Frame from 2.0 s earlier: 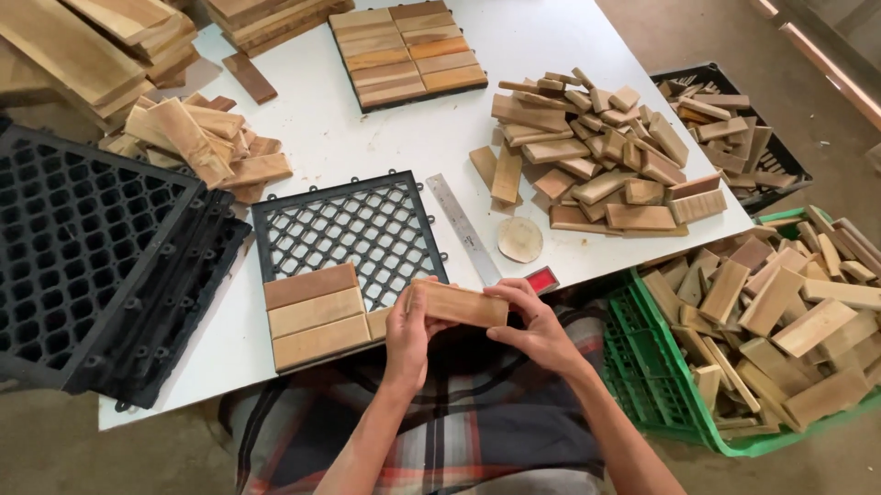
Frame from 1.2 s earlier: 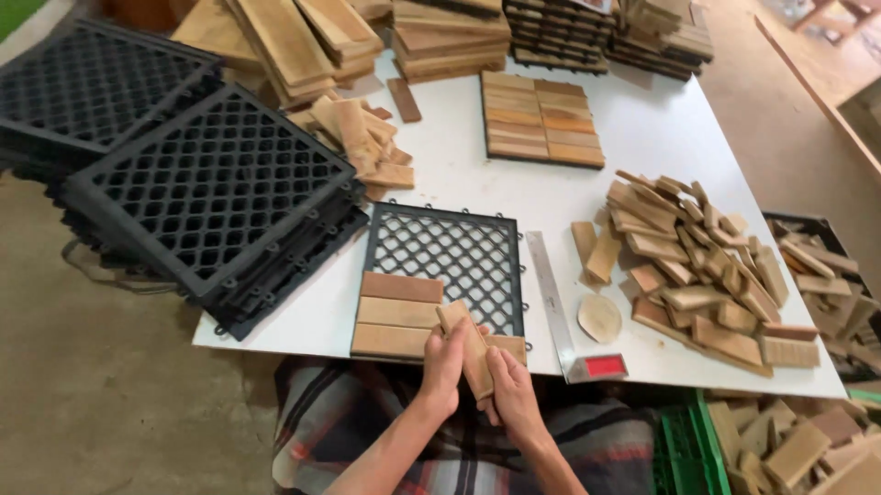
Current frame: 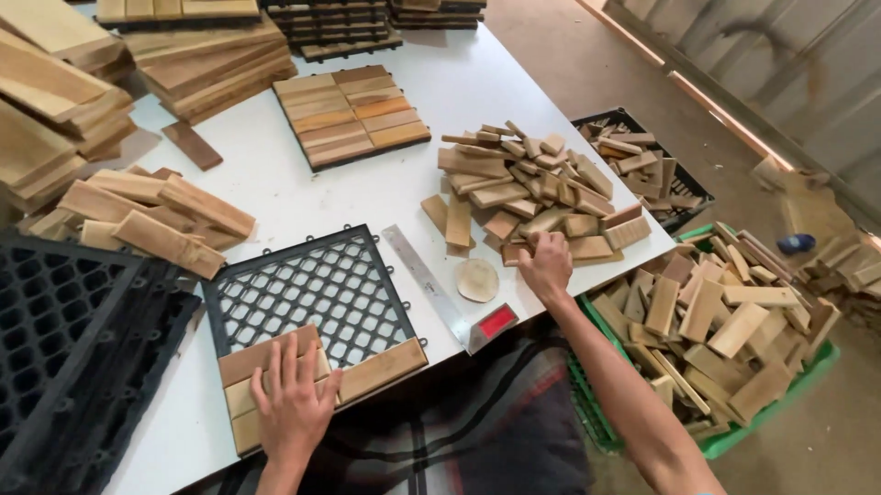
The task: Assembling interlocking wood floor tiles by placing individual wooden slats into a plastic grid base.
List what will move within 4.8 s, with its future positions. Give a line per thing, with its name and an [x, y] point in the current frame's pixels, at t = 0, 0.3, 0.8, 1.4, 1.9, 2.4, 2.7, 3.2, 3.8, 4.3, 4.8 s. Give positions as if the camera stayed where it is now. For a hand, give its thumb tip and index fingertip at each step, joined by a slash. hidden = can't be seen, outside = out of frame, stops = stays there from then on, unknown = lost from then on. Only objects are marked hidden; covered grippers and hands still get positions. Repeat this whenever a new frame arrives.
brown slat with pale edge: [526, 254] [527, 258] [503, 266] [477, 343] [422, 340] [386, 379] [357, 393] [387, 372] [373, 347] stops
left hand: [341, 373]/[313, 340] [338, 376]/[312, 343] [390, 361]/[381, 339] [467, 358]/[478, 352] [435, 363]/[434, 369] [380, 385]/[387, 382] [340, 386]/[355, 396] [353, 383]/[351, 377] [348, 353]/[340, 351] [336, 357]/[334, 348] [347, 357]/[335, 345]
right hand: [521, 252]/[528, 240] [503, 271]/[513, 242] [489, 279]/[500, 252] [492, 303]/[484, 304] [436, 342]/[426, 335] [394, 367]/[388, 357] [422, 368]/[399, 352] [426, 338]/[410, 346] [403, 322]/[408, 309] [394, 321]/[407, 313] [395, 321]/[400, 322]

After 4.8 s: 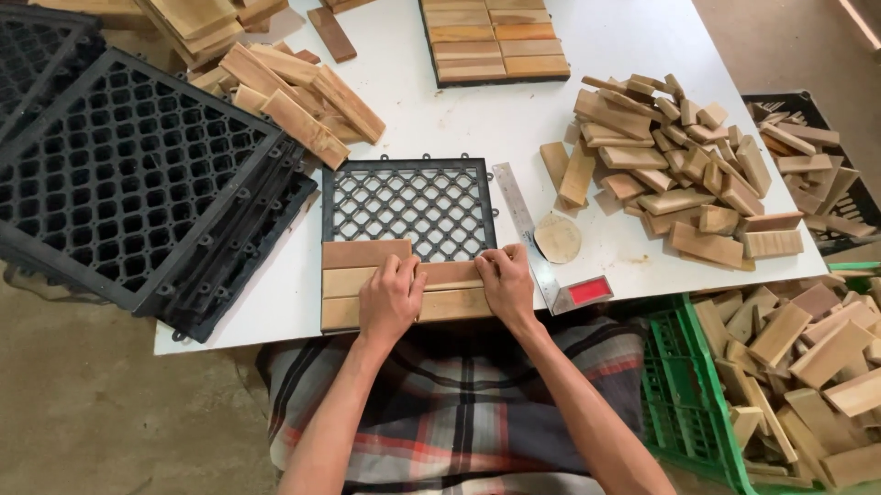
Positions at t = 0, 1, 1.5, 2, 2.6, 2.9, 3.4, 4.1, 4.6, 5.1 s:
dark brown wooden slat: [706, 246] [706, 246] [694, 243] [607, 235] [625, 224] [600, 245] [588, 279] [447, 291] [491, 290] [473, 278]
left hand: [426, 278]/[418, 264] [449, 320]/[425, 255] [437, 282]/[409, 250] [568, 311]/[561, 266] [607, 270]/[589, 241] [618, 244]/[605, 241] [594, 234]/[626, 247] [391, 244]/[438, 250] [442, 299]/[449, 271] [433, 284]/[429, 276]
right hand: [479, 259]/[483, 261] [492, 293]/[506, 245] [686, 230]/[734, 238] [617, 230]/[634, 217] [648, 230]/[623, 256] [630, 251]/[604, 279] [584, 276]/[593, 242] [515, 372]/[502, 364] [539, 270]/[535, 278] [504, 282]/[510, 258]

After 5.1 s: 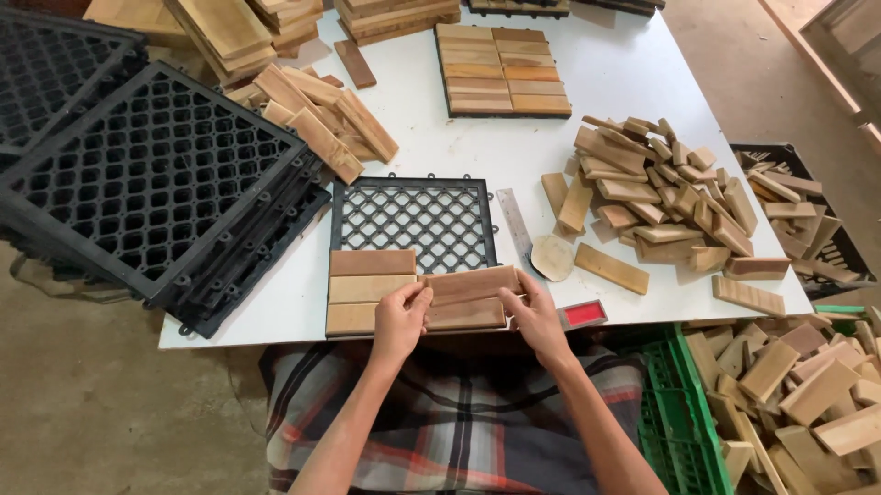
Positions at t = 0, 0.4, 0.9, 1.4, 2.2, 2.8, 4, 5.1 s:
dark brown wooden slat: [471, 286] [455, 260] [456, 254] [451, 256] stops
pale streaked wooden slat: hidden hidden hidden hidden hidden [625, 214] [535, 311] [509, 296]
left hand: [432, 290]/[428, 284] [418, 267]/[419, 260] [427, 269]/[417, 252] [428, 266]/[419, 248] [425, 267]/[416, 253] [422, 268]/[415, 251] [498, 288]/[512, 299] [438, 283]/[433, 312]
right hand: [500, 291]/[507, 269] [480, 265]/[496, 249] [484, 259]/[499, 246] [483, 262]/[493, 254] [568, 261]/[581, 245] [590, 233]/[616, 212] [571, 287]/[578, 271] [549, 272]/[545, 287]

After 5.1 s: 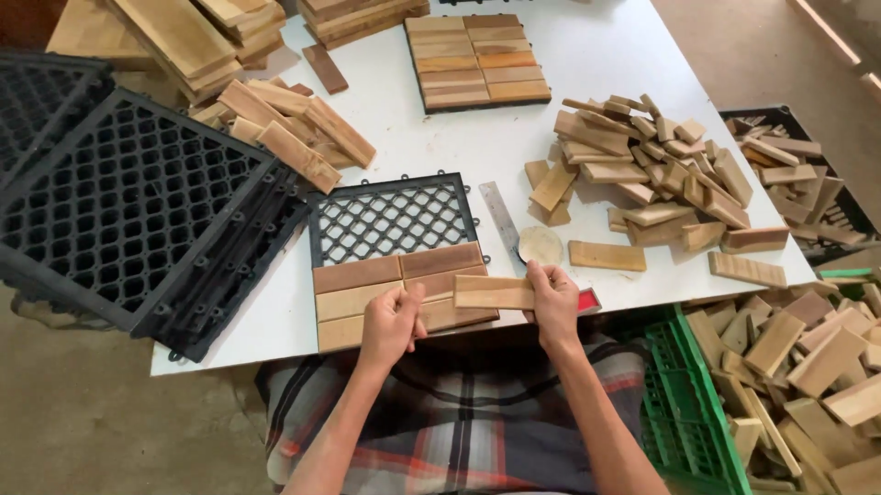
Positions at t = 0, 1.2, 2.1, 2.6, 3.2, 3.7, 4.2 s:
pale streaked wooden slat: [496, 293] [433, 232] stops
light beige wooden slat: [552, 186] [552, 186] [552, 186] [551, 183] [550, 218] [530, 248] [447, 285]
left hand: [422, 286]/[420, 315] [380, 247]/[390, 233] [389, 250]/[398, 245] [389, 254]/[396, 255] [391, 250]/[396, 242] [403, 254]/[403, 246] [443, 285]/[439, 284]
right hand: [535, 264]/[532, 280] [459, 230]/[469, 215] [430, 280]/[443, 240] [525, 211]/[540, 174] [598, 214]/[593, 210] [572, 230]/[561, 231] [481, 238]/[473, 251]

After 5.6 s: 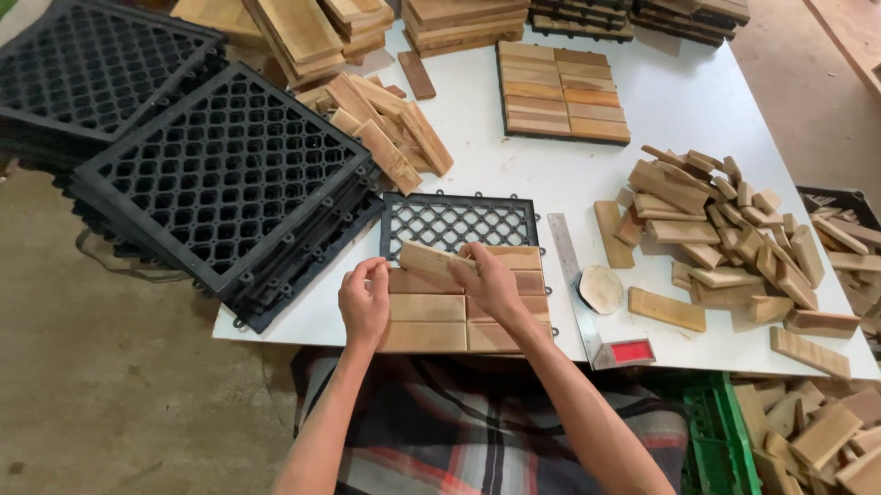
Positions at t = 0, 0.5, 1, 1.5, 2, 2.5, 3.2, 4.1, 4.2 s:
light beige wooden slat: [438, 264] [418, 254] [420, 257] [420, 256] [445, 242] [416, 258] [358, 91] stops
left hand: [381, 266]/[385, 263] [381, 269]/[381, 256] [383, 271]/[383, 260] [383, 271]/[383, 263] [395, 272]/[393, 267] [404, 271]/[408, 270] [445, 253]/[439, 253] [646, 285]/[651, 240] [661, 263]/[665, 210]
right hand: [449, 264]/[459, 261] [417, 260]/[420, 246] [396, 286]/[411, 249] [422, 265]/[432, 240] [452, 241]/[456, 257] [420, 264]/[416, 286] [435, 251]/[436, 248] [656, 249]/[701, 215] [657, 244]/[698, 210]

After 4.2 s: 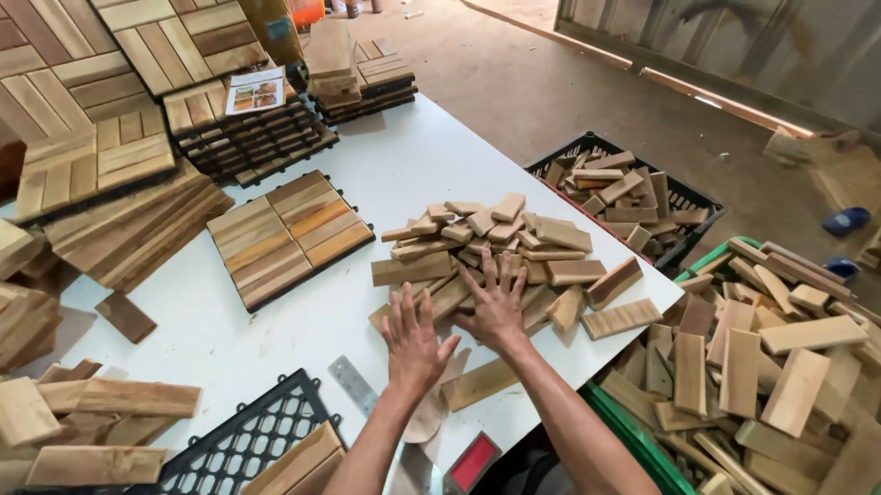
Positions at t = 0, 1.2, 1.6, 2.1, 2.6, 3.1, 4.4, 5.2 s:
ribbed wooden slat: [621, 319] [621, 319] [612, 307] [573, 338] stops
pair of beige wooden slats: [440, 298] [443, 348] [444, 335] [422, 346] [424, 348] [422, 349] [423, 358] [423, 358]
medium brown wooden slat: hidden hidden [548, 290] [501, 319] [507, 319] [509, 319] [498, 437] outside
left hand: [460, 339]/[427, 293] [466, 387]/[447, 352] [470, 382]/[451, 343] [468, 386]/[434, 347] [453, 392]/[432, 357] [456, 402]/[434, 360] [476, 455]/[489, 455] outside
right hand: [450, 320]/[459, 268] [518, 271]/[530, 253] [554, 255]/[569, 261] [502, 290]/[513, 274] [536, 326]/[532, 289] [517, 365]/[521, 315] [471, 413]/[519, 366] [323, 471]/outside

